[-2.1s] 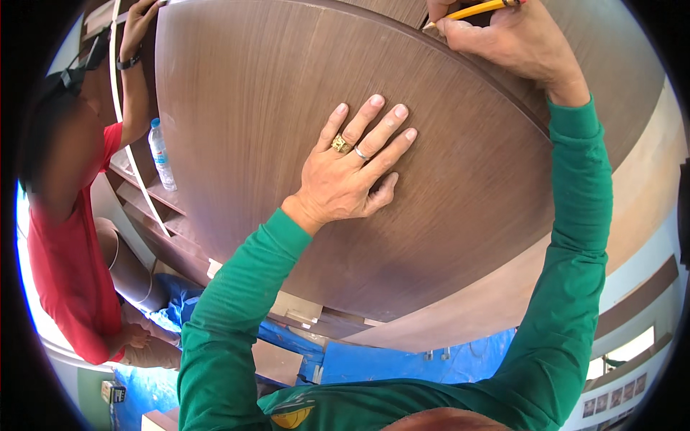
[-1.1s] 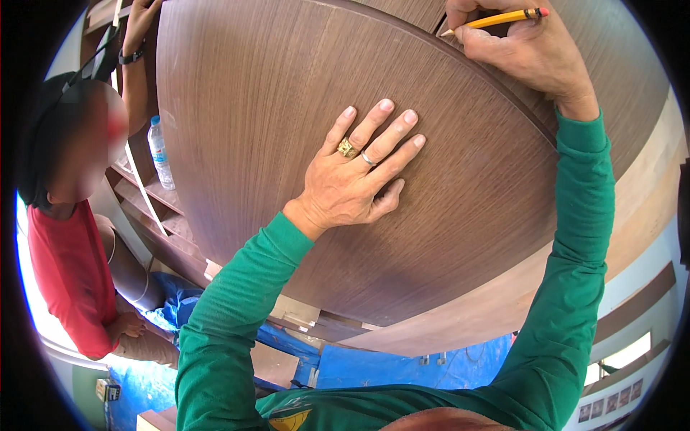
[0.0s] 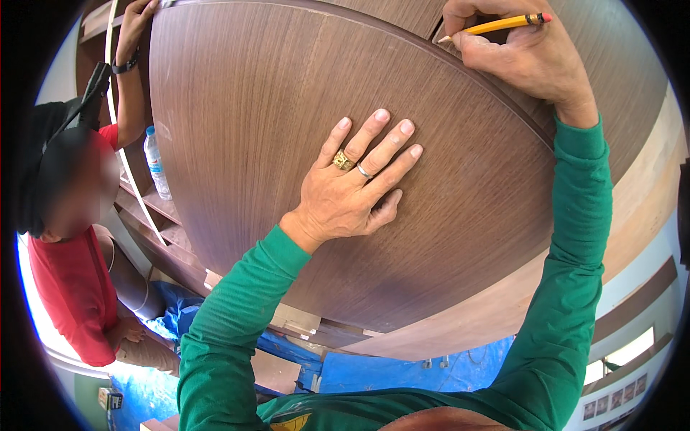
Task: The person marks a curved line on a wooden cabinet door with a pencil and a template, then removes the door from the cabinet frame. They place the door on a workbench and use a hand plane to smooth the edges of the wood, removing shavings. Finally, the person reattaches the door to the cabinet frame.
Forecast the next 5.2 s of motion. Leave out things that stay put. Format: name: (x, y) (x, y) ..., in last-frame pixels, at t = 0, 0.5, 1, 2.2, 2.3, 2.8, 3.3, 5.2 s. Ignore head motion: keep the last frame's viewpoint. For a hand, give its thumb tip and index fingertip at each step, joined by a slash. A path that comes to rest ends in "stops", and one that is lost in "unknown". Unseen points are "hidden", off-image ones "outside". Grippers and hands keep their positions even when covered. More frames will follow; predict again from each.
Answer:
yellow pencil: (496, 25) (496, 24) (495, 25) (518, 13) (522, 13) (516, 9) outside hidden
right hand: (462, 40)/(466, 31) (461, 39)/(467, 30) (464, 35)/(467, 27) outside outside outside outside outside

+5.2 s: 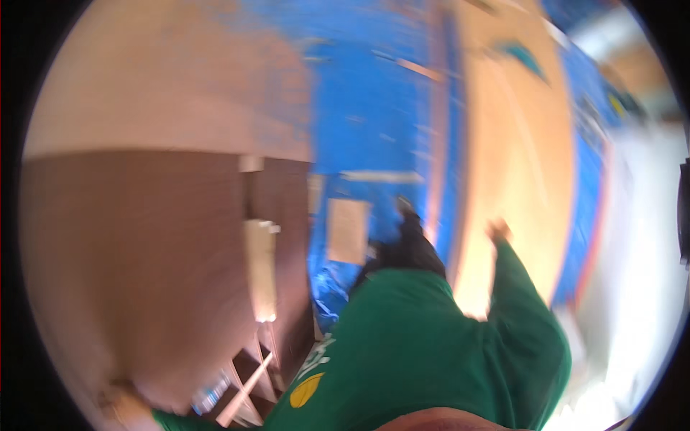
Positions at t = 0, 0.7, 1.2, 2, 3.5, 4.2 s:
right hand: (491, 222)/(495, 222) (373, 172)/(376, 171) (299, 231)/(304, 228) (288, 221)/(293, 220) unknown

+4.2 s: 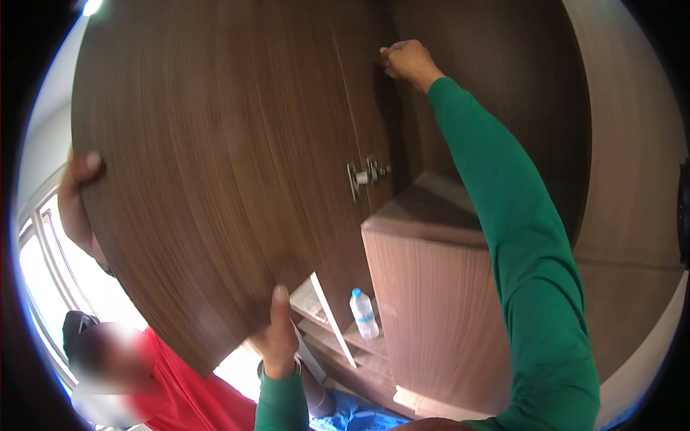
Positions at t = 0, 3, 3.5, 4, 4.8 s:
brown wood-grain cabinet door: (221, 151) outside hidden hidden hidden
left hand: (281, 286)/(243, 267) outside unknown

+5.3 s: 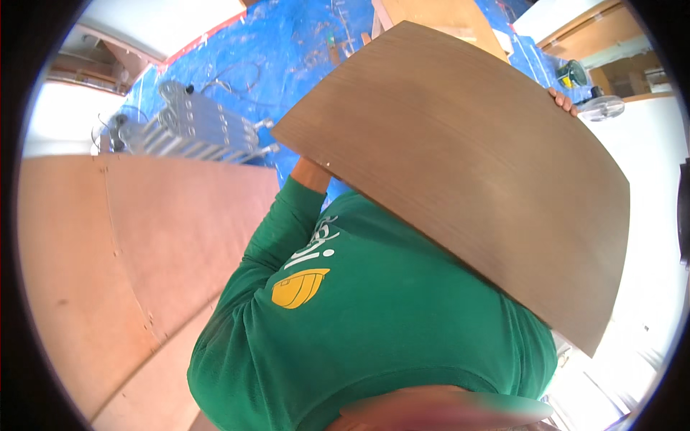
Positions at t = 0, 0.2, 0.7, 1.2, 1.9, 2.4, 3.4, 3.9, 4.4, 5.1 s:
brown wood-grain cabinet door: (474, 162) (450, 108) (422, 19) outside outside outside outside outside outside outside
left hand: (340, 85)/(346, 70) (299, 35)/(326, 35) outside outside outside outside outside outside outside outside
right hand: (586, 81)/(576, 69) (577, 43)/(568, 36) outside outside (442, 4)/(454, 16) (418, 3)/(418, 10) (355, 15)/(369, 24) (351, 31)/(361, 35) (343, 33)/(358, 34) (356, 2)/(354, 10)

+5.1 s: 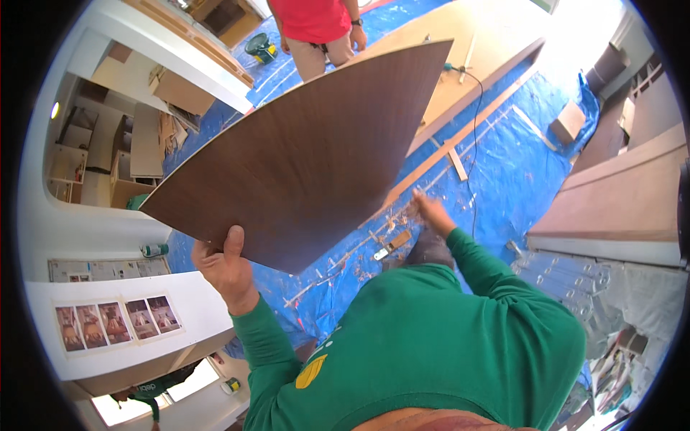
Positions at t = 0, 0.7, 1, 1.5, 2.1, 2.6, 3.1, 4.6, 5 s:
brown wood-grain cabinet door: (307, 162) (322, 245) (341, 293) (348, 302) (347, 270) (227, 175) (168, 190) (283, 156) (310, 148)
left hand: (233, 224)/(215, 204) (263, 281)/(250, 265) (291, 311)/(291, 292) (312, 322)/(310, 303) (315, 287)/(316, 263) (188, 214)/(180, 210) (136, 214)/(133, 212) (237, 121)/(247, 115) (276, 116)/(274, 116)
right hand: (415, 191)/(410, 200) (395, 234)/(389, 206) (421, 268)/(403, 254) (427, 287)/(410, 265) (418, 251)/(406, 225) (368, 173)/(373, 179) (299, 194)/(313, 199) (313, 213)/(318, 201) (328, 194)/(335, 195)

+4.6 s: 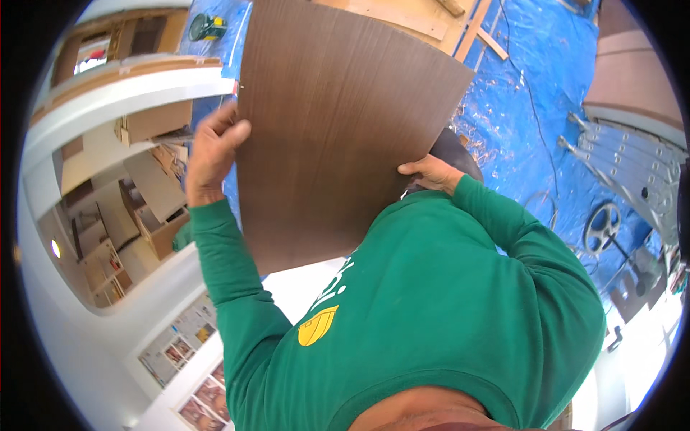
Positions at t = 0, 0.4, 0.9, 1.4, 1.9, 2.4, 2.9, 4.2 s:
brown wood-grain cabinet door: (334, 124) (354, 94) (372, 110) (384, 139) (378, 116) (386, 98) (378, 91) (353, 89)
left hand: (249, 119)/(256, 101) (291, 79)/(284, 80) (331, 60)/(323, 62) (387, 81)/(376, 80) (392, 64)/(388, 61) (401, 47)/(397, 41) (388, 50)/(391, 36) (275, 108)/(297, 98)
right hand: (399, 170)/(390, 150) (405, 140)/(403, 133) (395, 159)/(400, 155) (399, 184)/(396, 186) (369, 164)/(372, 158) (354, 136)/(357, 130) (345, 133)/(348, 128) (356, 125)/(357, 124)

